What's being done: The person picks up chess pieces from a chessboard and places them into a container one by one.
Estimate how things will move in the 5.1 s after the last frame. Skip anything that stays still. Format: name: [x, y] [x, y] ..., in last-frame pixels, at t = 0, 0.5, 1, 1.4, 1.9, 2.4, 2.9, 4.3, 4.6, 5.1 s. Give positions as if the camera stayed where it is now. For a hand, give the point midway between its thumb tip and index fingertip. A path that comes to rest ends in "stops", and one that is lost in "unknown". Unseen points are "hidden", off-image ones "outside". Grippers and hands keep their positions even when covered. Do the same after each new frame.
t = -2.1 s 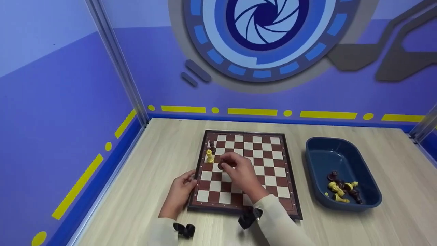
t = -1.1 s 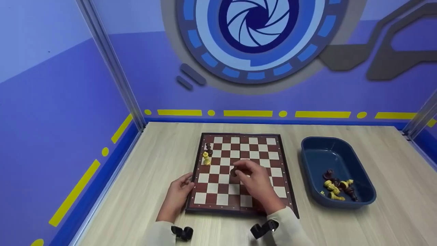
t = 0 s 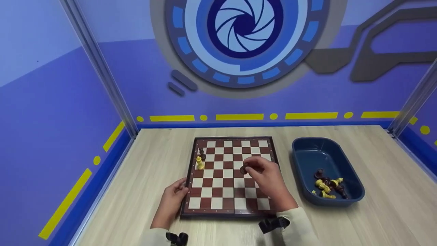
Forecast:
dark brown chess piece: [244, 169] [252, 166] [264, 161] [276, 158] [287, 155] [297, 154] [303, 155] hidden hidden hidden
right hand: [247, 167] [255, 163] [268, 158] [280, 154] [293, 152] [303, 151] [309, 151] [310, 153] [305, 153] [290, 155]

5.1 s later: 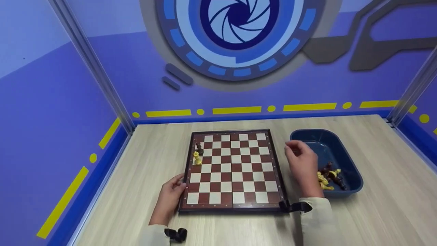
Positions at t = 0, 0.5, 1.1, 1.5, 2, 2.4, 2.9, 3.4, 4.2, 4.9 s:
right hand: [288, 147] [271, 149] [256, 152] [248, 151] [235, 150] [223, 154] [210, 156] [203, 154] [198, 156] [198, 156]

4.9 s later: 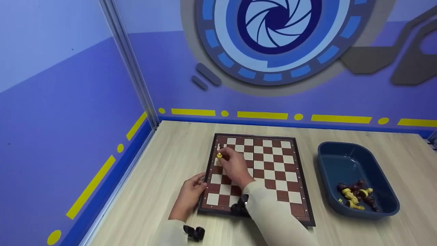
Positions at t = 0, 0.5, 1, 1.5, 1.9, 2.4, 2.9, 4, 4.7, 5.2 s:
yellow chess piece: [219, 158] [220, 156] [225, 157] [228, 160] [235, 163] [243, 168] [252, 171] [276, 162] [299, 156] [314, 154]
right hand: [221, 158] [222, 156] [225, 157] [229, 159] [235, 163] [244, 168] [251, 171] [277, 162] [301, 155] [317, 153]

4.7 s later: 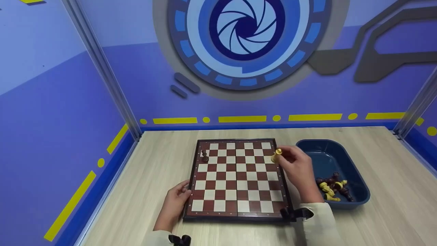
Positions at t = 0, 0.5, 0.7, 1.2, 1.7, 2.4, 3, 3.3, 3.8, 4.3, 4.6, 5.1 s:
yellow chess piece: [277, 155] [290, 152] [296, 152] [307, 152] [312, 154] [315, 155] hidden hidden hidden [307, 154] stops
right hand: [278, 154] [293, 151] [299, 151] [310, 150] [314, 151] [317, 152] [316, 152] [312, 152] [301, 152] [285, 155] [275, 155] [252, 161]

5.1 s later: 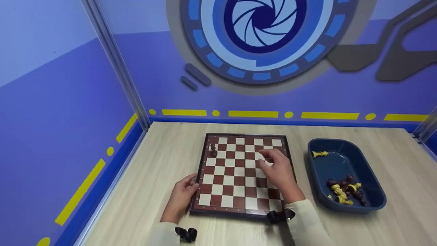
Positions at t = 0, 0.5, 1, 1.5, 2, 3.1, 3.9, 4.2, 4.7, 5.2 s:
dark brown chess piece: [214, 150] [214, 150] [214, 150] [214, 150] [212, 148] [220, 149] [237, 153] [243, 154] [258, 155] [276, 157]
right hand: [262, 158] [238, 151] [226, 148] [217, 148] [213, 148] [220, 146] [237, 151] [243, 152] [258, 154] [277, 155]

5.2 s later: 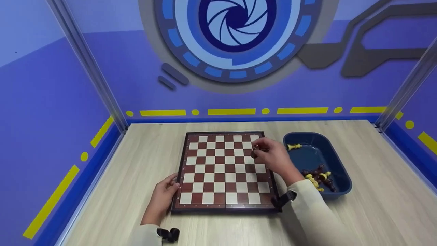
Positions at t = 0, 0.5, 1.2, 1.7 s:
dark brown chess piece: [254, 152] [270, 150] [287, 148] [295, 150]
right hand: [255, 150] [271, 148] [290, 145] [298, 147]

